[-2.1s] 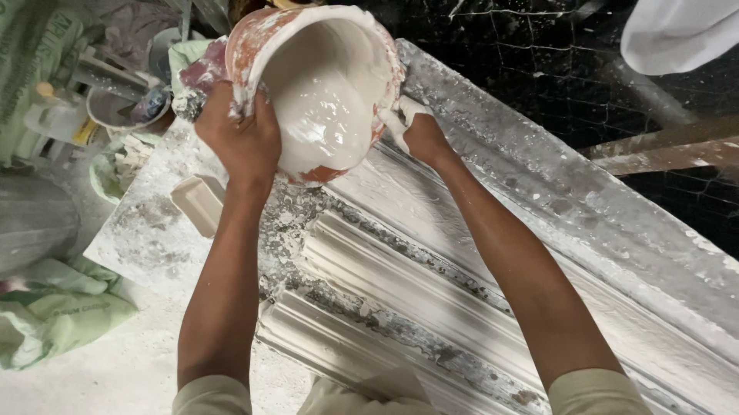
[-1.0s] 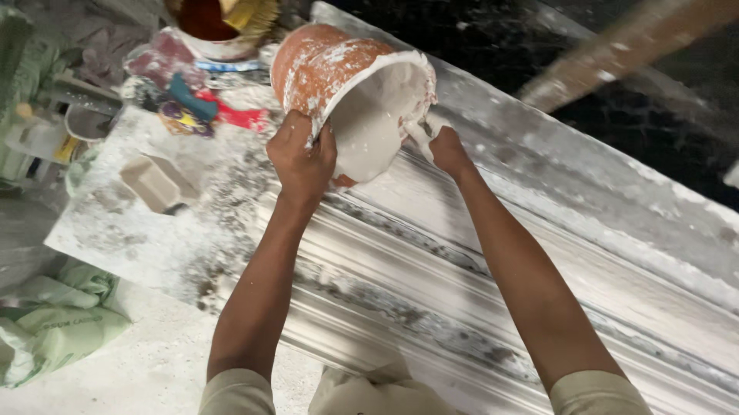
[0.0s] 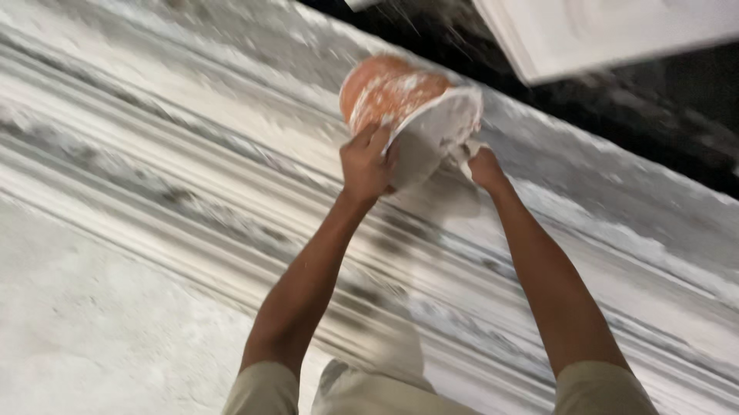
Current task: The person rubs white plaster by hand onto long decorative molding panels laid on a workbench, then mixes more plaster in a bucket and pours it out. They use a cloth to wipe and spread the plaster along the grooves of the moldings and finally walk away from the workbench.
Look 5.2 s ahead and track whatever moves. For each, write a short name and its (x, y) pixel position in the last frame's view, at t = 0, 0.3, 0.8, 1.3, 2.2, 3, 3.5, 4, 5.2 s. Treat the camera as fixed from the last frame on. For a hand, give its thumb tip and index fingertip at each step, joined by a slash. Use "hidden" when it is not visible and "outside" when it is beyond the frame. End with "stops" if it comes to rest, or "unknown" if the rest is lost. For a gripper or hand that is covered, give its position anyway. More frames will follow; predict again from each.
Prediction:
orange plaster bucket: (406, 120) (507, 157) (669, 231) outside outside outside outside outside (201, 259)
left hand: (394, 142)/(390, 129) (519, 194)/(519, 190) (713, 293)/(733, 297) outside outside outside outside outside (153, 272)/(147, 267)
right hand: (449, 149)/(446, 148) (531, 183)/(524, 182) (657, 250)/(651, 242) outside/(737, 302) outside (665, 324)/(646, 308) (672, 350)/(659, 332) (509, 317)/(510, 312) (245, 225)/(242, 212)

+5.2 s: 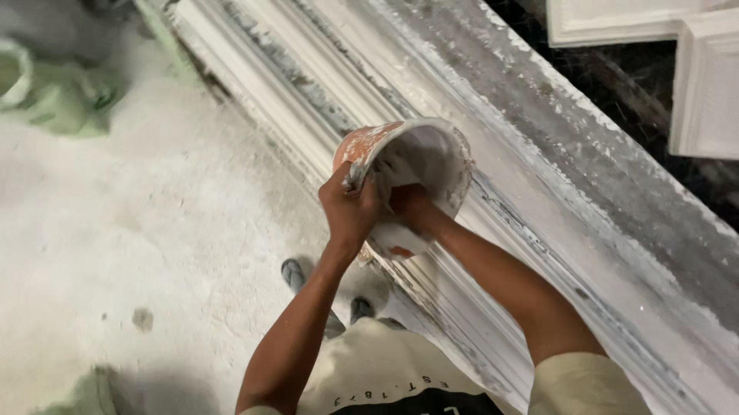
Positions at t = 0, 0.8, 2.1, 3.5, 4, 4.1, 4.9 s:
orange plaster bucket: (406, 179) (510, 123) outside outside outside outside outside
left hand: (368, 174)/(366, 169) (468, 111)/(466, 111) outside outside outside outside outside
right hand: (381, 181)/(380, 172) (477, 129)/(467, 125) (394, 55)/(385, 59) outside (359, 11)/(358, 15) (356, 4)/(352, 16) (372, 34)/(366, 35)

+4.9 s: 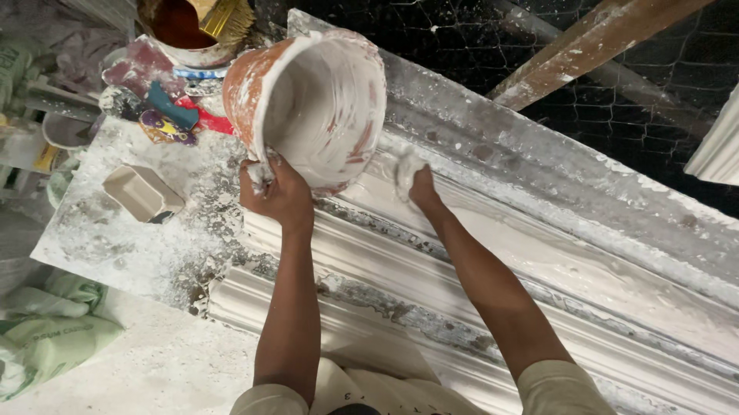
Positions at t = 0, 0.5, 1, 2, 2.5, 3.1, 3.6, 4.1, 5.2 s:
orange plaster bucket: (306, 112) (386, 152) (382, 149) (314, 118) (288, 126) (378, 175) (416, 166) (151, 139) outside
left hand: (271, 155)/(269, 157) (333, 175)/(332, 173) (340, 172)/(334, 169) (270, 161)/(264, 164) (252, 169)/(246, 168) (345, 176)/(342, 170) (372, 170)/(369, 166) (99, 203)/(105, 230) (108, 293)/(115, 276)
right hand: (405, 153)/(399, 157) (337, 109)/(341, 93) (375, 144)/(373, 126) (465, 154)/(447, 163) (367, 112)/(363, 108) (391, 151)/(391, 144) (392, 156)/(389, 160) (430, 124)/(442, 138) (344, 77)/(338, 88)

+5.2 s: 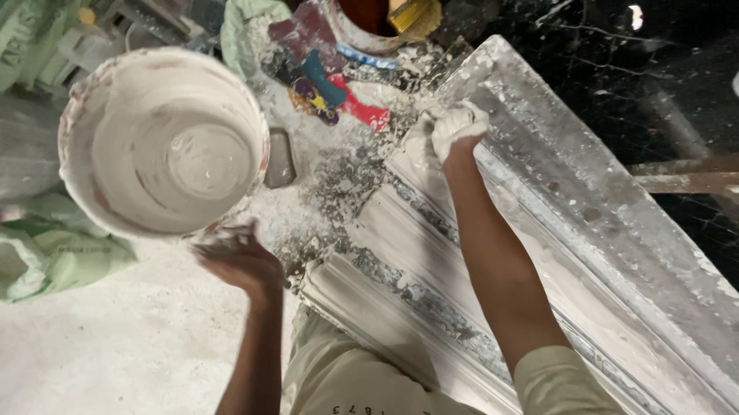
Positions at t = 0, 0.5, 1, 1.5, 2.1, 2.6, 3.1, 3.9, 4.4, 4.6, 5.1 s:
red plastic profile scraper: (360, 107) (360, 107) (379, 101) (448, 114) (437, 138) (371, 128) (387, 122) (405, 129) (411, 132) (417, 129) (423, 133)
left hand: (204, 243)/(209, 226) (371, 109)/(368, 104) (354, 100)/(366, 84) (412, 125)/(412, 94) (373, 145)/(376, 144) (356, 179)/(358, 169) (373, 172)/(373, 171) (379, 172)/(363, 155) (388, 173)/(377, 158) (392, 181)/(386, 164) (395, 190)/(389, 172)
right hand: (469, 96)/(464, 106) (465, 156)/(449, 168) (461, 166)/(454, 170) (449, 150)/(447, 147) (480, 137)/(468, 132) (415, 164)/(417, 145) (402, 163)/(409, 151) (408, 148)/(413, 132) (430, 127)/(430, 122) (425, 138)/(436, 102) (416, 150)/(430, 105)

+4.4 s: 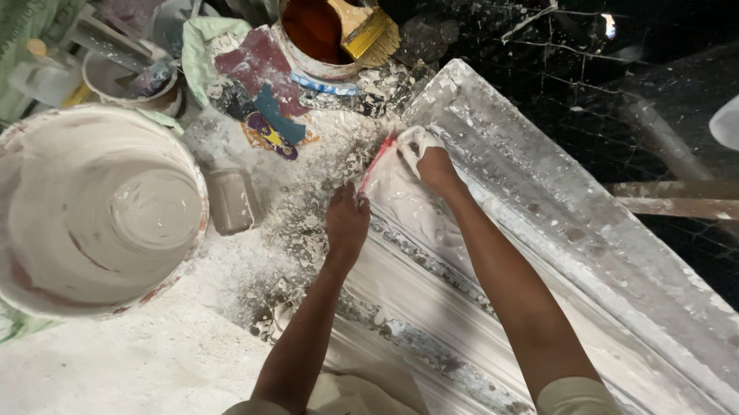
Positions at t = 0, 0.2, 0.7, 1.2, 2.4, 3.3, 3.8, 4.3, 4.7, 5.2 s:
red plastic profile scraper: (376, 163) (382, 159) (389, 163) (382, 163) (469, 217) (625, 329) (684, 379) outside outside outside
left hand: (363, 196)/(351, 181) (368, 204)/(360, 187) (372, 213)/(364, 195) (376, 215)/(360, 194) (468, 271)/(459, 252) (626, 385)/(629, 372) outside outside outside outside
right hand: (403, 147)/(404, 141) (399, 158)/(407, 121) (391, 172)/(401, 124) (383, 179)/(397, 126) (485, 236)/(479, 221) (619, 331)/(620, 319) (676, 383)/(682, 368) outside/(719, 402) outside outside

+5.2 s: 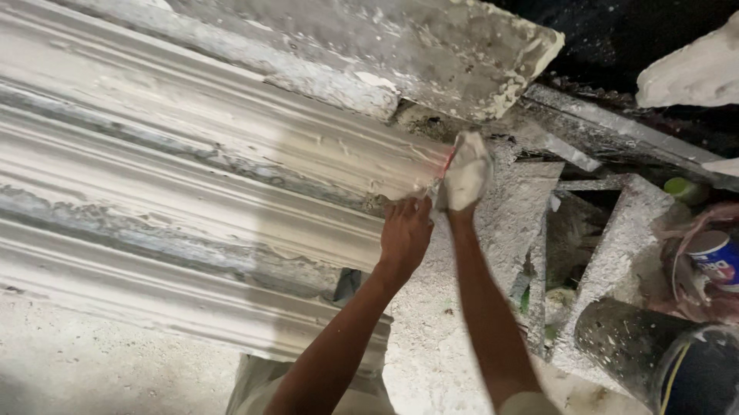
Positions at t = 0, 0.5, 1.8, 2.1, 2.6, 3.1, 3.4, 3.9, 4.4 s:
red plastic profile scraper: (446, 165) (472, 183) outside outside outside outside outside outside outside
left hand: (431, 225)/(427, 199) (473, 226)/(467, 213) outside outside outside outside outside outside outside
right hand: (447, 161)/(477, 135) (459, 210)/(476, 192) outside outside outside outside outside outside outside

